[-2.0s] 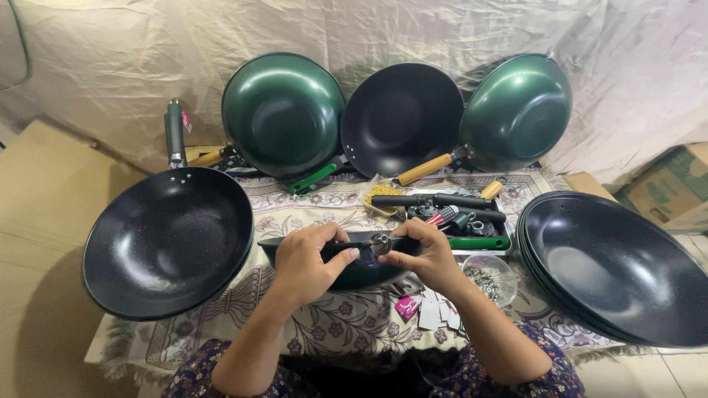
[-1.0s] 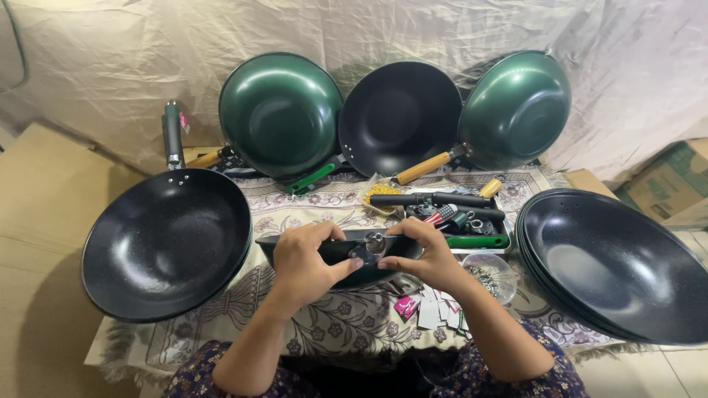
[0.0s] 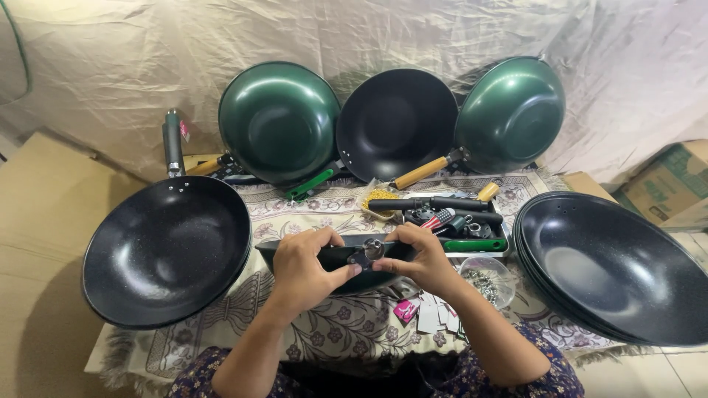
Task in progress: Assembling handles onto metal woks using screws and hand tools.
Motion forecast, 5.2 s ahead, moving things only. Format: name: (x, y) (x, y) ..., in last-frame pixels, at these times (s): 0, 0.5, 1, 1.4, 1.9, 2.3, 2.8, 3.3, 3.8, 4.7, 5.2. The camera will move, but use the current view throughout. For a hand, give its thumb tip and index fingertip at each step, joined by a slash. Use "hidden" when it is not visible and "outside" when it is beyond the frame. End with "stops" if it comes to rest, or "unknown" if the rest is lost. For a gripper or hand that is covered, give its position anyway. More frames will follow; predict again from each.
left hand: (355, 269)/(342, 253) (354, 269)/(342, 252) (355, 270)/(342, 255) (365, 267)/(346, 256) (362, 265)/(347, 257) (362, 263)/(351, 258) (363, 260)/(348, 262) (357, 257)/(343, 263) (364, 253)/(349, 259) (364, 256)/(348, 258) (362, 258)/(347, 261)
right hand: (374, 266)/(384, 251) (372, 268)/(383, 252) (372, 269)/(383, 251) (374, 268)/(385, 250) (371, 269)/(384, 253) (369, 270)/(382, 253) (369, 271)/(382, 254) (439, 241)/(447, 238) (481, 279)/(481, 277) (477, 276)/(479, 275) (374, 230)/(369, 227)

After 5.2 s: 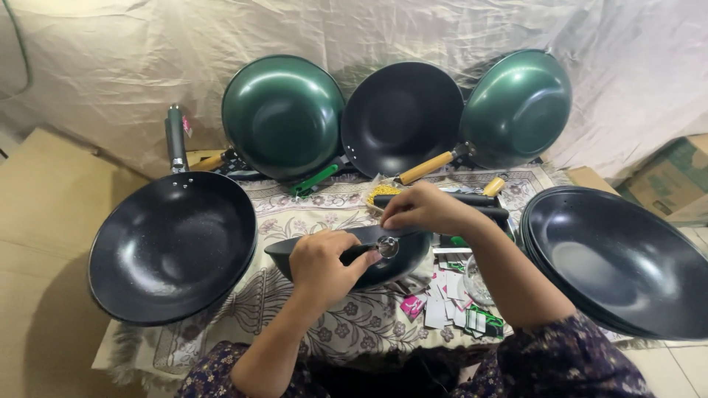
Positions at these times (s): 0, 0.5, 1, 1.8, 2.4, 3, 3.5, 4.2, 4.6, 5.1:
shiny metal handle bracket: (387, 247) (380, 248) (382, 250) (381, 247) (386, 248) (394, 264) (393, 274) (381, 254) (374, 247) (375, 243)
small silver screw: (384, 226) (367, 241) (368, 244) (370, 241) hidden hidden hidden hidden hidden hidden
left hand: (374, 252)/(359, 255) (366, 253)/(351, 257) (369, 255)/(353, 260) (369, 251)/(352, 261) (372, 253)/(356, 259) (378, 272)/(363, 268) (376, 283)/(370, 277) (371, 269)/(368, 270) (365, 259)/(363, 259) (367, 255)/(364, 261)
right hand: (386, 224)/(380, 221) (371, 255)/(367, 258) (372, 257)/(368, 261) (363, 251)/(369, 262) (401, 267)/(390, 266) (388, 276)/(383, 271) (388, 286)/(380, 275) (425, 230)/(425, 215) (477, 251)/(475, 246) (487, 279)/(484, 277)

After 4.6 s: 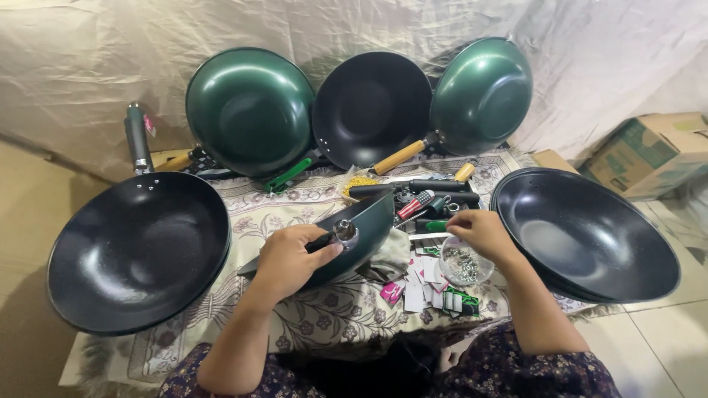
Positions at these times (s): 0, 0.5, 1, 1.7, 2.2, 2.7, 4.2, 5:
green wok with black interior, no handle: (332, 252) (335, 249) (332, 251) (330, 252) (330, 251) (323, 239) stops
small silver nut: hidden hidden hidden hidden hidden (359, 247) (347, 236) (350, 239)
right hand: (448, 232)/(446, 228) (461, 260)/(457, 258) (460, 258)/(465, 256) (458, 263)/(462, 257) (430, 245)/(439, 237) (361, 253)/(361, 244) (354, 241)/(349, 240) (361, 243)/(350, 245)

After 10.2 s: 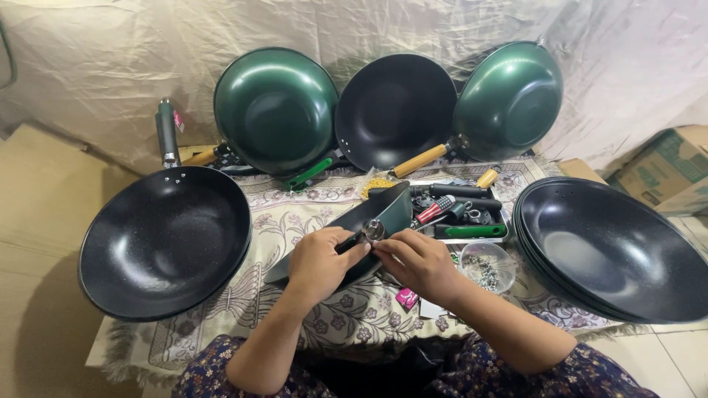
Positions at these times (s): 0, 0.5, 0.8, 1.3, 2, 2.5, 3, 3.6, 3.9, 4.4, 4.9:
right hand: (379, 248)/(375, 246) (377, 249)/(376, 243) (379, 249)/(377, 247) (379, 253)/(387, 254) (376, 246)/(378, 245) (379, 252)/(386, 252) (375, 252)/(380, 242) (378, 249)/(382, 250) (380, 252)/(389, 254) (378, 253)/(386, 253) (375, 248)/(383, 248)

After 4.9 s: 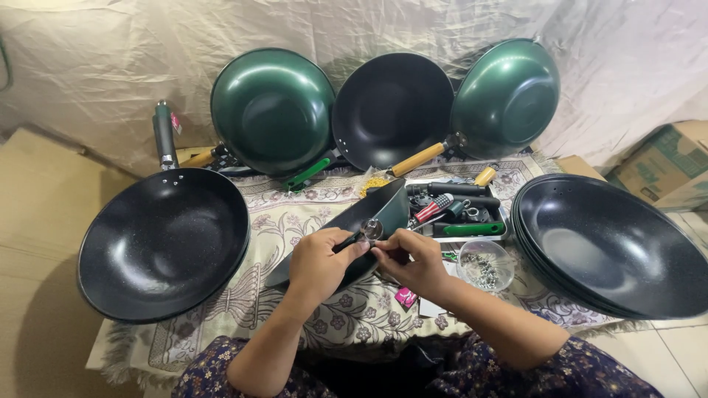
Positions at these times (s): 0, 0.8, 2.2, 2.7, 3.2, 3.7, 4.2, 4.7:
green wok with black interior, no handle: (344, 238) (345, 239) (336, 249) (322, 243) stops
shiny metal handle bracket: (372, 229) (375, 231) (418, 253) (404, 248) stops
left hand: (362, 243)/(362, 244) (364, 246)/(363, 246) (397, 285)/(405, 263) (391, 279)/(393, 254) (455, 270)/(453, 260) stops
right hand: (372, 248)/(380, 247) (383, 237)/(385, 236) (404, 235)/(421, 246) (411, 240)/(407, 230) (459, 250)/(461, 251) (455, 265)/(453, 259) (456, 260)/(451, 259) (460, 263)/(458, 264)

